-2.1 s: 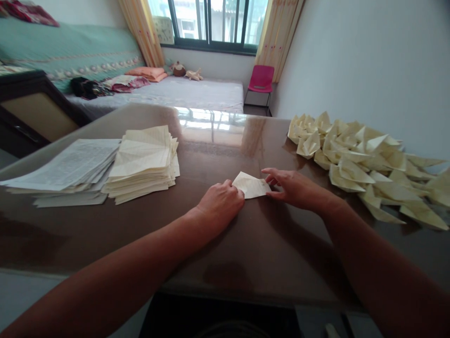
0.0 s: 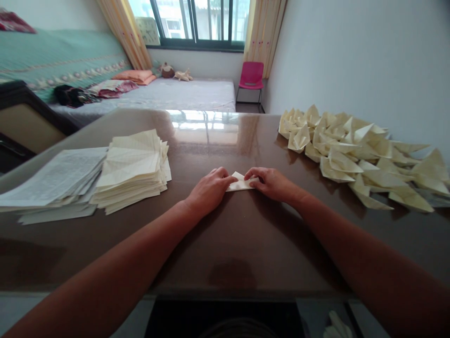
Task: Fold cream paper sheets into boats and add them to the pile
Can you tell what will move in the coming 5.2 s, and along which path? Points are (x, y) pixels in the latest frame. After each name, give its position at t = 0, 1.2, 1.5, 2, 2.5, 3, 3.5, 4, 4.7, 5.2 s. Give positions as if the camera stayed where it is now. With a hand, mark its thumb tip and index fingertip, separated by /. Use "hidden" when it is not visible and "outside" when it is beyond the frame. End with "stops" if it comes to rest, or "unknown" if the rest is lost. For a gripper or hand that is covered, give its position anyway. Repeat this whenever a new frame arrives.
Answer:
folded cream paper: (239, 182) (241, 182) (241, 180) (245, 182) (245, 182) (244, 183) (246, 184) (250, 184) (249, 186) (245, 172)
left hand: (231, 185)/(240, 182) (232, 196)/(233, 193) (233, 196)/(243, 189) (239, 193)/(238, 194) (241, 189)/(238, 189) (241, 188)/(238, 189) (241, 189)/(252, 171) (244, 184)/(250, 175) (246, 183)/(252, 181) (228, 167)/(228, 166)
right hand: (253, 183)/(246, 181) (258, 190)/(256, 193) (255, 182)/(253, 183) (254, 182)/(255, 183) (249, 183)/(251, 182) (248, 182)/(250, 181) (250, 183)/(249, 182) (260, 186)/(258, 184) (252, 185)/(254, 189) (258, 176)/(264, 184)

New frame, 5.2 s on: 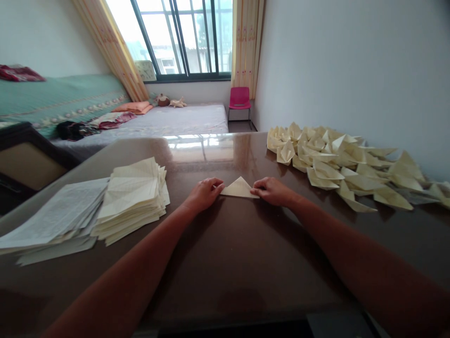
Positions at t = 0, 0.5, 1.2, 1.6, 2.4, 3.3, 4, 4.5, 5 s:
folded cream paper: (240, 189) (241, 191) (249, 203) (251, 203) (251, 205) (249, 198) (247, 195) (239, 192) (240, 199)
left hand: (223, 186)/(223, 184) (230, 191)/(227, 192) (234, 192)/(234, 193) (237, 194)/(235, 201) (235, 195)/(231, 203) (242, 194)/(242, 186) (241, 192)/(241, 190) (238, 195)/(239, 192) (232, 194)/(236, 182)
right hand: (252, 191)/(258, 198) (252, 195)/(258, 200) (243, 195)/(238, 192) (241, 193)/(238, 192) (240, 200)/(235, 188) (240, 202)/(232, 187) (240, 196)/(231, 180) (244, 196)/(238, 183) (242, 191)/(236, 191)

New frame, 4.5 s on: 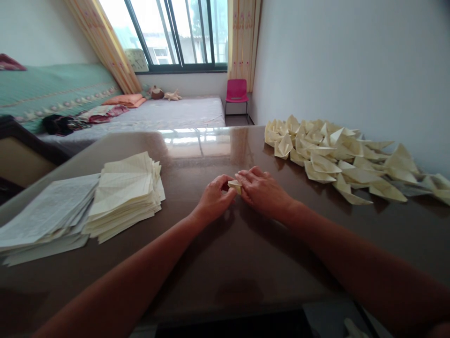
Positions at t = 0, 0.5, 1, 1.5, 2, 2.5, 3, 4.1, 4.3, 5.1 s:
folded cream paper: (236, 187) (237, 194) (235, 196) (236, 197) stops
left hand: (235, 190)/(237, 187) (229, 189)/(233, 177) (227, 193)/(227, 189) (226, 196)/(228, 191) (229, 199)/(233, 202) (235, 203)/(232, 207) (235, 206)/(232, 206) (230, 199)/(231, 201) (230, 197)/(230, 200) (228, 194)/(235, 190)
right hand: (242, 191)/(235, 178) (239, 186)/(233, 186) (242, 191)/(242, 188) (242, 192)/(239, 188) (251, 197)/(245, 198) (247, 193)/(240, 193) (241, 206)/(233, 189) (248, 201)/(244, 198) (245, 194)/(245, 197) (241, 189)/(242, 188)

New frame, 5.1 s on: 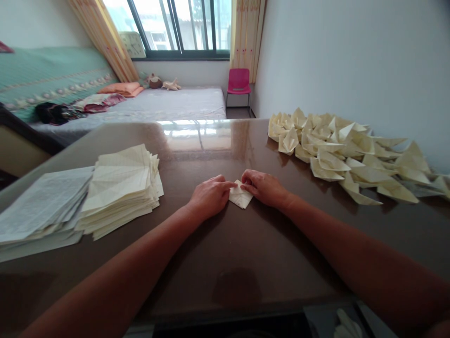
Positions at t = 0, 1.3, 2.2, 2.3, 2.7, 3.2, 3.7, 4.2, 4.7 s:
folded cream paper: (240, 195) (239, 197) (239, 190) (238, 191) (240, 188) (238, 188) (241, 188) (240, 188) (236, 183)
left hand: (230, 190)/(237, 187) (232, 192)/(235, 181) (232, 195)/(234, 196) (231, 197)/(234, 198) (232, 188)/(233, 190) (232, 187)/(236, 180) (233, 195)/(241, 189) (232, 200)/(241, 195) (233, 189)/(235, 183)
right hand: (242, 186)/(244, 184) (243, 189)/(244, 189) (246, 196)/(242, 195) (249, 199)/(242, 198) (246, 188)/(246, 193) (244, 186)/(246, 184) (248, 190)/(239, 189) (254, 201)/(247, 197) (246, 187)/(244, 176)

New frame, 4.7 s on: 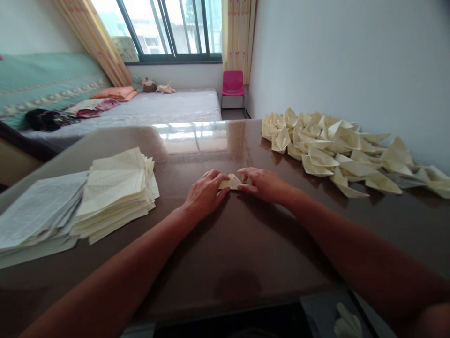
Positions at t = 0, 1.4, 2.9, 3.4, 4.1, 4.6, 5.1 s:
folded cream paper: (231, 183) (230, 179) (232, 192) (233, 193) (232, 192) (233, 192) (234, 189)
left hand: (228, 189)/(230, 183) (231, 182)/(232, 177) (227, 191)/(225, 185) (225, 196)/(225, 197) (231, 195)/(230, 184) (231, 195)/(226, 190) (234, 186)/(230, 191)
right hand: (241, 186)/(239, 175) (232, 186)/(229, 177) (238, 189)/(236, 187) (242, 195)/(237, 195) (235, 197)/(234, 185) (233, 200)/(235, 194) (232, 195)/(244, 196)

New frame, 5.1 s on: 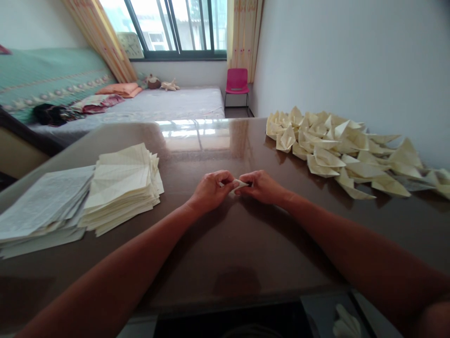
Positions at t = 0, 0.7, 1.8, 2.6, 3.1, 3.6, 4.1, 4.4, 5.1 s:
folded cream paper: (238, 186) (238, 186) (238, 188) (234, 168) (240, 166) (238, 173) (238, 175) (239, 176) (234, 177)
left hand: (238, 184)/(233, 188) (235, 181)/(236, 181) (232, 183)/(233, 182) (220, 165)/(219, 166) (227, 171)/(225, 170) (237, 178)/(232, 178) (239, 182)/(234, 181) (239, 183)/(238, 185) (232, 189)/(232, 178)
right hand: (236, 192)/(248, 193) (237, 186)/(236, 184) (240, 183)/(234, 185) (246, 164)/(240, 163) (252, 158)/(253, 160) (248, 164)/(246, 165) (239, 177)/(241, 177) (239, 176)/(241, 178) (240, 175)/(239, 170)

